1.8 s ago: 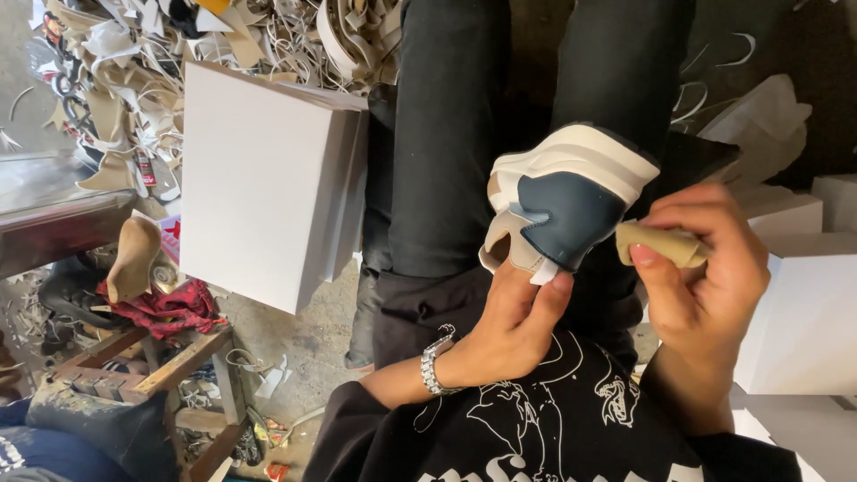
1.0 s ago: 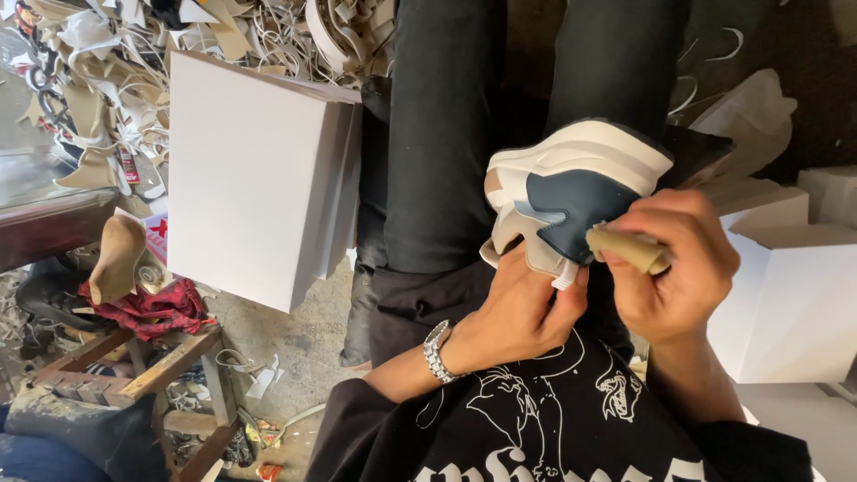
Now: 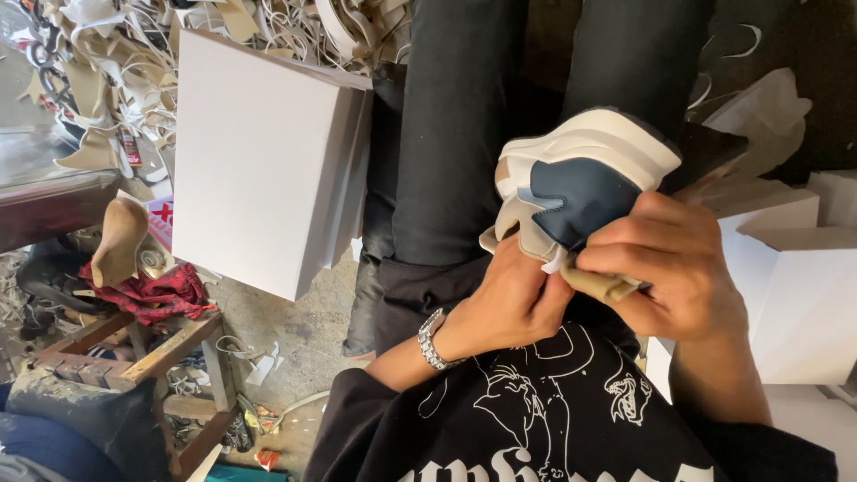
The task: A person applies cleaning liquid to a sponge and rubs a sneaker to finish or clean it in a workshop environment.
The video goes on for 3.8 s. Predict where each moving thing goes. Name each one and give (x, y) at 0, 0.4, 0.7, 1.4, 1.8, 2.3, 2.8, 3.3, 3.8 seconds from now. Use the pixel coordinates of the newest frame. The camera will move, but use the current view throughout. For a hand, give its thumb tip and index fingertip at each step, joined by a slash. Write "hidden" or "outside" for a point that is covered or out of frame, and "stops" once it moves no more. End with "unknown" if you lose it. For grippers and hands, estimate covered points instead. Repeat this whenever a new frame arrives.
white, tan and navy sneaker: (578, 185) (578, 186) (581, 182) (615, 138) (652, 98) (662, 95) (653, 110) stops
folded tan sponge: (599, 283) (633, 271) (616, 268) (654, 191) (731, 117) (749, 101) (762, 113) (766, 97) (769, 102)
left hand: (567, 269)/(549, 284) (564, 284)/(566, 265) (558, 258)/(550, 287) (615, 212)/(575, 230) (700, 138)/(639, 158) (700, 141)/(650, 169) (682, 159)/(647, 186) (683, 157)/(643, 184) (689, 155)/(646, 180)
right hand: (570, 253)/(582, 254) (614, 268)/(623, 249) (596, 254)/(610, 257) (641, 174)/(654, 176) (726, 92)/(708, 106) (739, 78)/(720, 99) (755, 85)/(731, 114) (761, 78)/(729, 111) (767, 78)/(732, 108)

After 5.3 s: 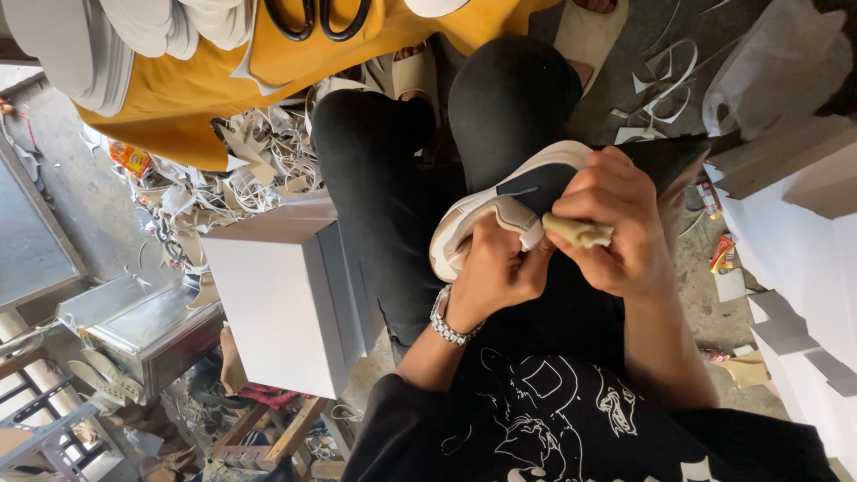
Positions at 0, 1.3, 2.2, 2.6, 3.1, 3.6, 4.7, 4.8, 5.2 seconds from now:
white, tan and navy sneaker: (509, 204) (457, 340) (461, 345) (467, 344) (464, 343) (464, 345) (465, 349) (469, 356) (474, 394)
folded tan sponge: (577, 232) (496, 411) (523, 406) (537, 405) (541, 413) (533, 404) (551, 412) (573, 409) (545, 421)
left hand: (557, 221)/(521, 261) (511, 423)/(448, 408) (508, 423)/(456, 407) (514, 423)/(461, 401) (510, 425)/(460, 403) (511, 423)/(462, 409) (510, 439)/(466, 414) (517, 448)/(456, 411) (482, 463)/(432, 392)
right hand: (545, 213)/(551, 218) (475, 392)/(494, 397) (503, 384)/(527, 410) (514, 381)/(539, 408) (509, 399)/(537, 410) (508, 385)/(534, 407) (518, 390)/(543, 404) (549, 398)/(575, 397) (530, 431)/(524, 398)

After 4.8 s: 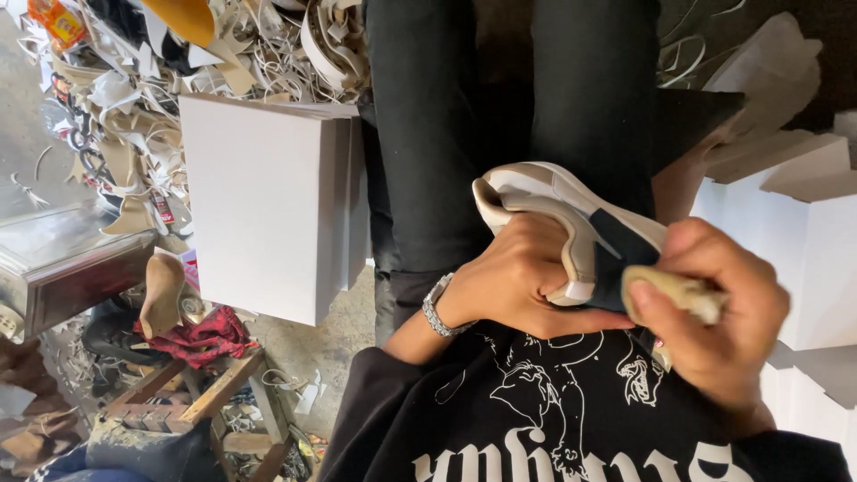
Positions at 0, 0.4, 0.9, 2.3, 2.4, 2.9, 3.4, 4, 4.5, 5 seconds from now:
white, tan and navy sneaker: (569, 225) (572, 266) (560, 245) (487, 232) (480, 242) (498, 215) (489, 214) (491, 215) (492, 212) (499, 207)
folded tan sponge: (672, 295) (662, 294) (636, 254) (501, 304) (522, 195) (539, 248) (481, 250) (476, 249) (582, 153) (459, 257)
left hand: (623, 324)/(537, 291) (573, 344)/(513, 267) (578, 323)/(519, 272) (454, 349)/(396, 285) (456, 343)/(395, 279) (466, 329)/(414, 291) (450, 316)/(449, 277) (448, 301)/(448, 262) (464, 246)/(468, 190) (452, 225)/(474, 197)
right hand: (647, 282)/(671, 286) (642, 304)/(629, 274) (596, 247)/(621, 253) (489, 280)/(498, 278) (499, 207)/(516, 215) (521, 237)/(532, 237) (512, 235)/(509, 233) (497, 234)/(489, 238) (556, 162)/(571, 153) (478, 245)/(474, 245)

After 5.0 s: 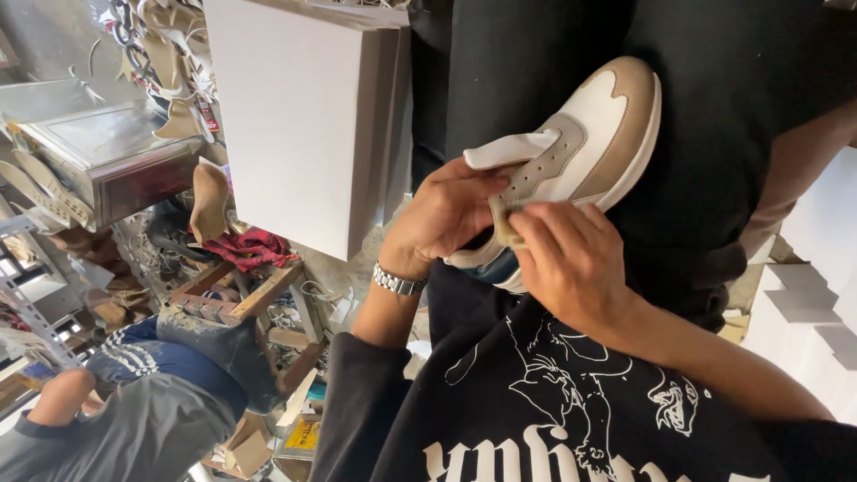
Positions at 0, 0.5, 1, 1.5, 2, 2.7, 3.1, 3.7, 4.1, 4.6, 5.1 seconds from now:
white, tan and navy sneaker: (562, 167) (555, 172) (546, 182) (553, 180) (560, 180) (607, 141) (606, 133) (604, 130) (603, 131) (596, 137) (605, 144)
folded tan sponge: (506, 224) (488, 287) (570, 206) (602, 175) (697, 164) (666, 120) (673, 91) (665, 82) (660, 117) (644, 129) (817, 99)
left hand: (504, 184)/(534, 152) (478, 154)/(531, 152) (482, 178)/(532, 159) (490, 179)/(538, 159) (546, 212)/(563, 171) (592, 171)/(618, 140) (581, 157)/(611, 125) (564, 131)/(608, 114) (550, 129)/(596, 119) (542, 129)/(591, 122) (531, 108)/(597, 126)
right hand: (531, 213)/(526, 212) (496, 273)/(497, 272) (559, 195)/(577, 194) (605, 169)/(604, 168) (688, 166)/(695, 159) (658, 102)/(673, 120) (668, 74)/(673, 105) (660, 78)/(670, 112) (666, 87)/(671, 120) (647, 93)/(658, 124) (803, 92)/(792, 108)

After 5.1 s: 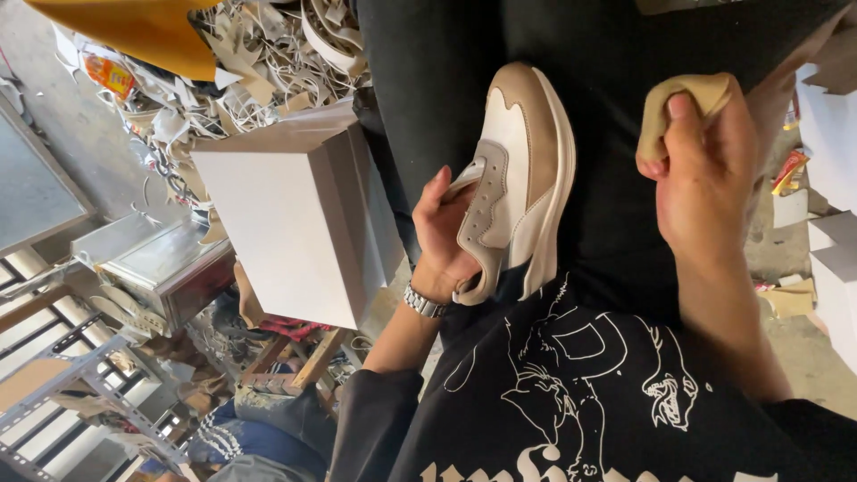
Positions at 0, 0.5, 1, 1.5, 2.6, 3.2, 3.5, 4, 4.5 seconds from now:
white, tan and navy sneaker: (520, 185) (514, 184) (513, 177) (514, 178) (517, 181) (518, 173) (521, 181) (545, 160) (539, 188)
folded tan sponge: (680, 107) (553, 125) (547, 120) (550, 121) (560, 87) outside (751, 67) (666, 199) (585, 155)
left hand: (447, 172)/(508, 171) (465, 180)/(502, 173) (466, 173)/(505, 161) (465, 170)/(506, 164) (443, 161)/(517, 159) (554, 267)/(537, 281) (556, 273)/(539, 276) (522, 156)/(514, 155) (528, 161)/(521, 155)
right hand: (666, 104)/(664, 119) (550, 133)/(564, 144) (552, 108)/(559, 130) (544, 106)/(567, 129) (539, 93)/(564, 98) outside (733, 61)/(748, 63) (627, 184)/(645, 162) (614, 109)/(641, 100)

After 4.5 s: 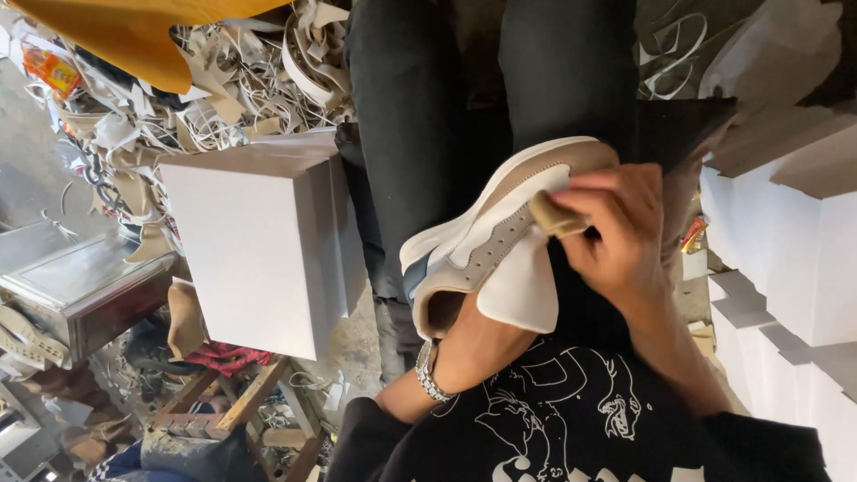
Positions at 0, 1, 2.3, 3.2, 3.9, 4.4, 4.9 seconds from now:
white, tan and navy sneaker: (502, 234) (511, 229) outside outside outside hidden hidden
white, tan and navy sneaker: hidden hidden outside outside (472, 6) (428, 245) (413, 261)
folded tan sponge: (557, 214) (606, 170) (694, 168) (713, 162) (698, 160) (570, 179) (542, 235)
left hand: (495, 210)/(489, 204) (525, 240)/(526, 226) unknown
right hand: (582, 180)/(602, 175) (573, 175)/(603, 167) (698, 160)/(691, 191) (713, 155)/(704, 168) (694, 154)/(693, 165) (567, 184)/(568, 172) (543, 237)/(538, 213)

